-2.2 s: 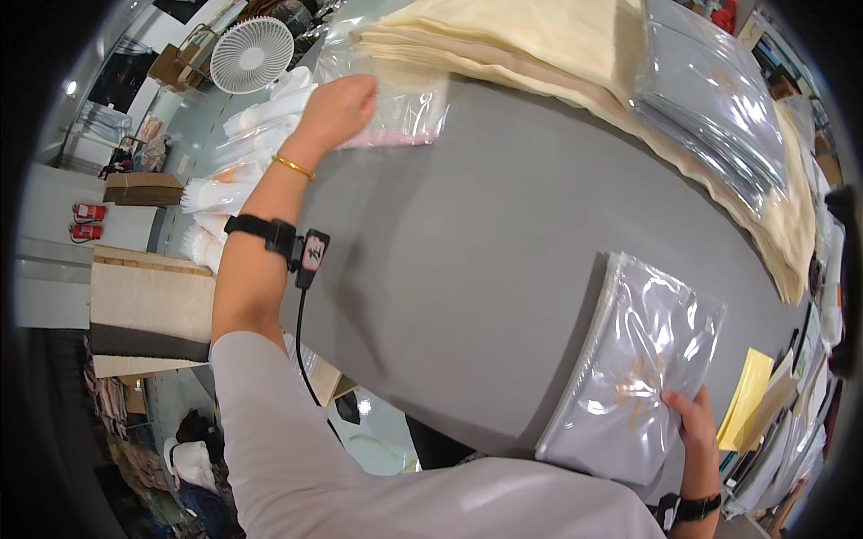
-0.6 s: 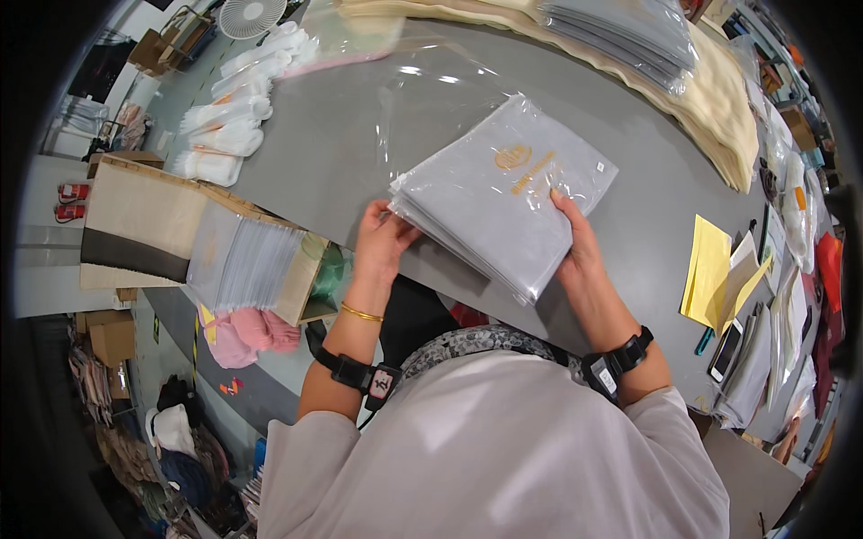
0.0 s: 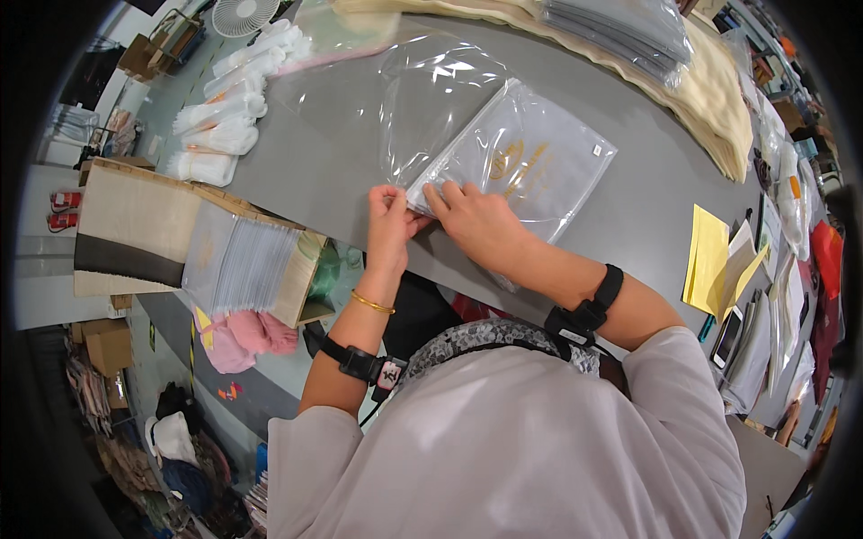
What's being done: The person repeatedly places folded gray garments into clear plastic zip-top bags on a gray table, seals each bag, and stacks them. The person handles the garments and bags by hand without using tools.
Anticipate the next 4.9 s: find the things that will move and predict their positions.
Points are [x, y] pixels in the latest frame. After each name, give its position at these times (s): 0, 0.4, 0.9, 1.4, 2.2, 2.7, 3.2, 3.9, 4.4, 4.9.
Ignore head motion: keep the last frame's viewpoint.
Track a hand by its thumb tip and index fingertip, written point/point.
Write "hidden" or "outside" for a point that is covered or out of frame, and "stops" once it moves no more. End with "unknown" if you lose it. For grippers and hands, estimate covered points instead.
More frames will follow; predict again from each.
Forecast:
stack of gray zip pouches with gold logo: [519, 168] [479, 182] [474, 241] [470, 255] [469, 228] [475, 232] [376, 93] [386, 94] [397, 99] [379, 102]
large clear plastic bag: [438, 108] [410, 114] [436, 166] [454, 177] [462, 185] [454, 178] [410, 157] [434, 164] [440, 165] [419, 158]
left hand: [402, 189]/[399, 189] [395, 193]/[390, 198] [373, 280]/[362, 256] [385, 331]/[382, 321] [449, 350]/[417, 319] [502, 352]/[497, 300] [499, 327]/[508, 296] [338, 69]/[328, 60] [359, 65]/[364, 70] [461, 310]/[480, 264]
right hand: [452, 222]/[444, 193] [515, 122]/[511, 102] [570, 208]/[557, 201] [598, 289]/[590, 279] [491, 264]/[482, 237] [506, 266]/[464, 240] [427, 102]/[384, 79] [426, 151]/[433, 126] [415, 128]/[430, 143] [447, 164]/[424, 128]

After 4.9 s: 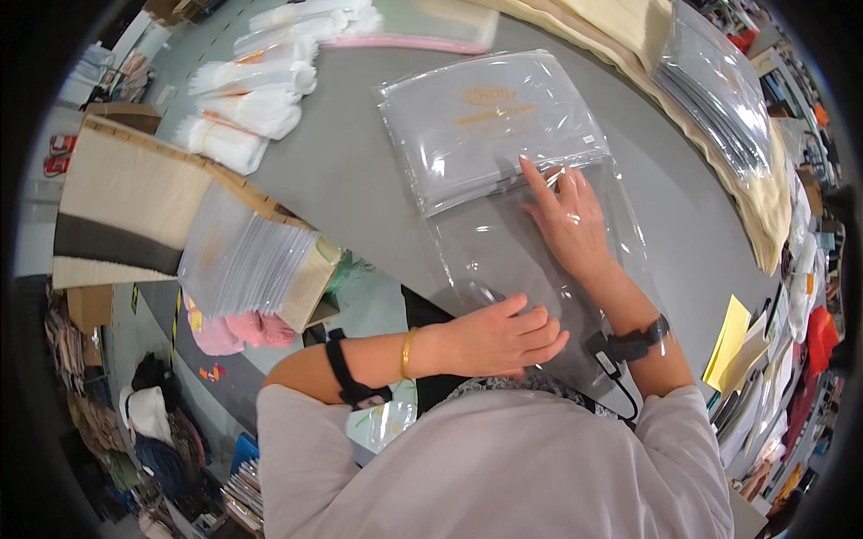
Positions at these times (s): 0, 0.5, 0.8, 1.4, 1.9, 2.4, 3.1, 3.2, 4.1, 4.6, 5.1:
stack of gray zip pouches with gold logo: [491, 128] [467, 84] [474, 94] stops
large clear plastic bag: [519, 209] [491, 172] [482, 213] stops
stack of gray zip pouches with gold logo: [216, 243] [216, 243] [216, 243] [216, 243] [212, 238] [211, 240] [210, 239] [207, 237] [206, 240] [160, 271] [542, 456]
left hand: [521, 373]/[555, 336] [527, 356]/[540, 314] [296, 237]/[290, 231] [238, 240]/[221, 219] [223, 233]/[218, 227] [239, 241]/[229, 231] [245, 242]/[232, 231] [246, 241]/[232, 230] [241, 249]/[226, 233] [137, 286]/[132, 271] [483, 450]/[506, 447]
right hand: [532, 212]/[523, 168] [475, 134]/[458, 118] [539, 239]/[523, 200] [672, 328]/[676, 306] [674, 331]/[681, 307] [677, 332]/[684, 308] [674, 332]/[681, 309] [674, 331]/[680, 308] [669, 332]/[676, 310] [649, 300]/[641, 289] [621, 303]/[563, 300]

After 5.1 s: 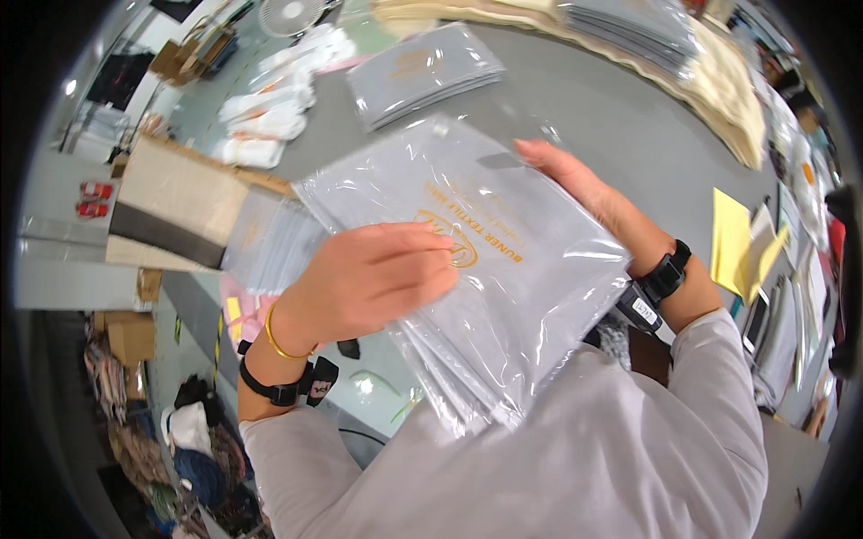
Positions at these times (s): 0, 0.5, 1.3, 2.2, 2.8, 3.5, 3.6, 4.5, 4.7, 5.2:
large clear plastic bag: [452, 101] [452, 101] [452, 101] [452, 101] [452, 101] [464, 159] [469, 160] [489, 149] stops
stack of gray zip pouches with gold logo: [465, 263] [598, 232] [624, 251] [627, 202] [592, 211] [620, 224] [638, 225] [590, 235] [592, 232] [589, 221]
left hand: [427, 289]/[444, 278] [529, 210]/[532, 197] [562, 204]/[543, 194] [520, 189]/[518, 178] [562, 199]/[529, 174] [477, 235]/[490, 204] [490, 215]/[498, 194] [484, 237]/[475, 233] [474, 219]/[471, 219] [505, 233]/[503, 228]
right hand: [515, 144]/[487, 173] [631, 215]/[622, 209] [661, 252]/[662, 240] [684, 186]/[681, 169] [627, 187]/[644, 178] [663, 210]/[658, 204] [684, 213]/[676, 208] [634, 235]/[620, 233] [639, 233]/[617, 231] [589, 263]/[617, 203]

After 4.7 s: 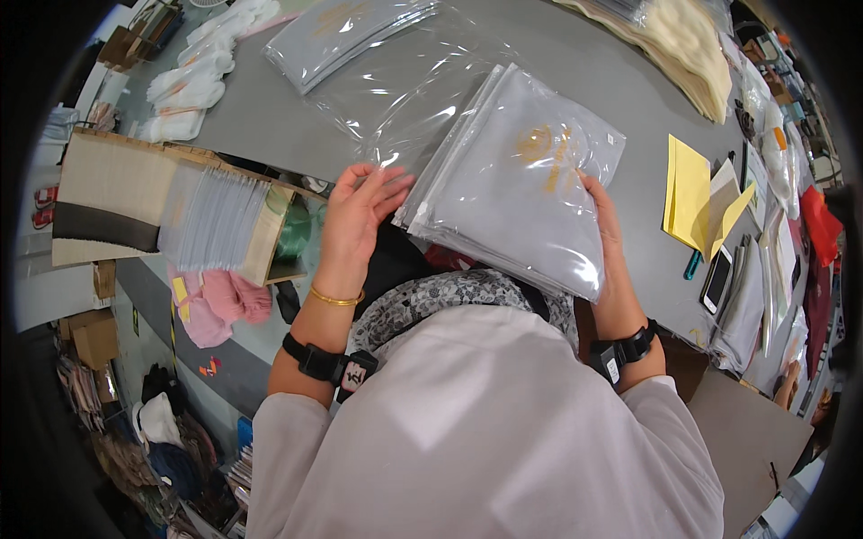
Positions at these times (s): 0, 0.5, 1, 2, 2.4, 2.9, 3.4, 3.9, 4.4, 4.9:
stack of gray zip pouches with gold logo: [348, 32] [348, 32] [348, 32] [362, 18] [365, 36] stops
large clear plastic bag: [394, 88] [394, 92] [406, 68] [414, 97] [399, 106] [407, 115] [421, 124] [411, 120] [402, 113] [404, 94]
stack of gray zip pouches with gold logo: [519, 175] [517, 164] [513, 126] [444, 195] [431, 191] [428, 159] [442, 177] [411, 111] [406, 96] [406, 91]
left hand: [380, 166]/[378, 167] [420, 181]/[419, 176] [410, 159]/[411, 162] [329, 260]/[318, 253] [351, 271]/[355, 267] [346, 278]/[343, 281] [479, 288]/[478, 242] [469, 273]/[475, 234] [454, 235]/[442, 189] [447, 231]/[442, 174]
right hand: [576, 176]/[551, 175] [511, 208]/[542, 138] [431, 163]/[423, 120] [535, 161]/[530, 161] [493, 259]/[471, 228] [456, 195]/[447, 164] [482, 237]/[450, 198] [446, 154]/[411, 131] [435, 178]/[416, 158] [481, 132]/[477, 108]

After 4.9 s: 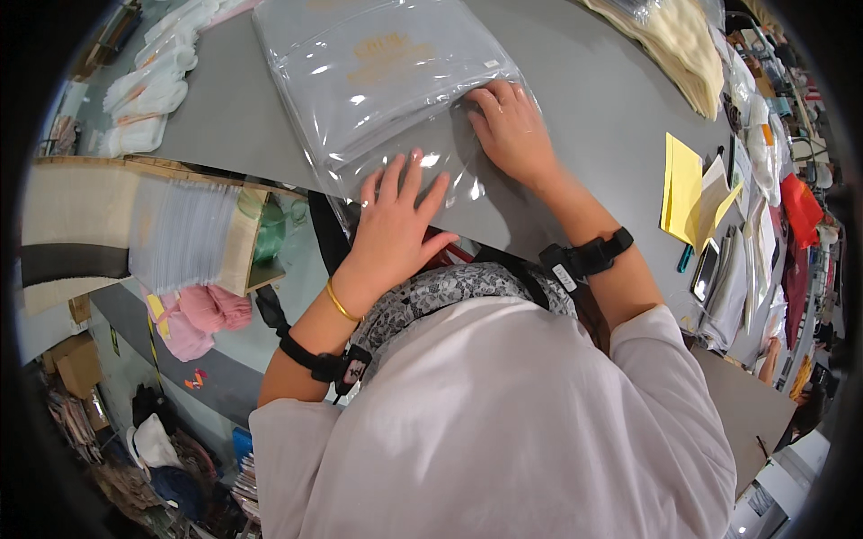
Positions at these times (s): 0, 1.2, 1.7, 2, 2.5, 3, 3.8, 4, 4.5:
stack of gray zip pouches with gold logo: [344, 13] [344, 13] [365, 9] [373, 9] [376, 8] hidden outside stops
large clear plastic bag: [398, 88] [403, 77] [397, 88] [390, 79] [388, 77] outside outside outside outside
stack of gray zip pouches with gold logo: [398, 84] [408, 89] [401, 106] [399, 107] [401, 127] outside outside outside outside
left hand: [450, 238]/[444, 177] [371, 159]/[391, 113] [342, 222]/[342, 204] [310, 158]/[305, 160] [293, 104]/[283, 101] unknown
right hand: [481, 129]/[477, 103] [690, 297]/[692, 292] [546, 127]/[530, 120] [518, 91]/[527, 103] [464, 39]/[478, 45] unknown

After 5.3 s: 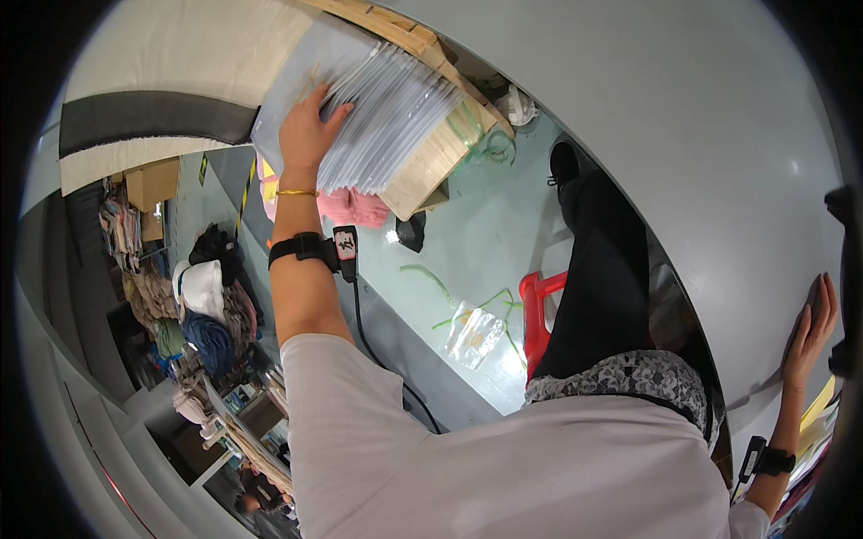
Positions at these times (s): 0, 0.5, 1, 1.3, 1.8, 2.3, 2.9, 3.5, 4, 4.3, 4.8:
stack of gray zip pouches with gold logo: [310, 94] [309, 96] [264, 135] [680, 381] [795, 321] [788, 335] [808, 338] [771, 349] [791, 304] [808, 271] [825, 269]
large clear plastic bag: hidden hidden hidden hidden hidden hidden hidden [786, 143] [771, 121] [787, 101] [804, 127]
left hand: [348, 105]/[325, 88] [344, 106]/[331, 87] [236, 135]/[234, 128] [486, 411]/[504, 364] [770, 235]/[785, 238] outside unknown
right hand: [812, 306]/[823, 277] [811, 306]/[821, 277] [791, 283]/[795, 263] [801, 232]/[715, 311] [814, 333]/[812, 309] [799, 358]/[801, 344] [817, 357]/[818, 334] [796, 340]/[786, 322] [808, 314]/[798, 297] [826, 285]/[811, 263] [750, 287]/[786, 250]

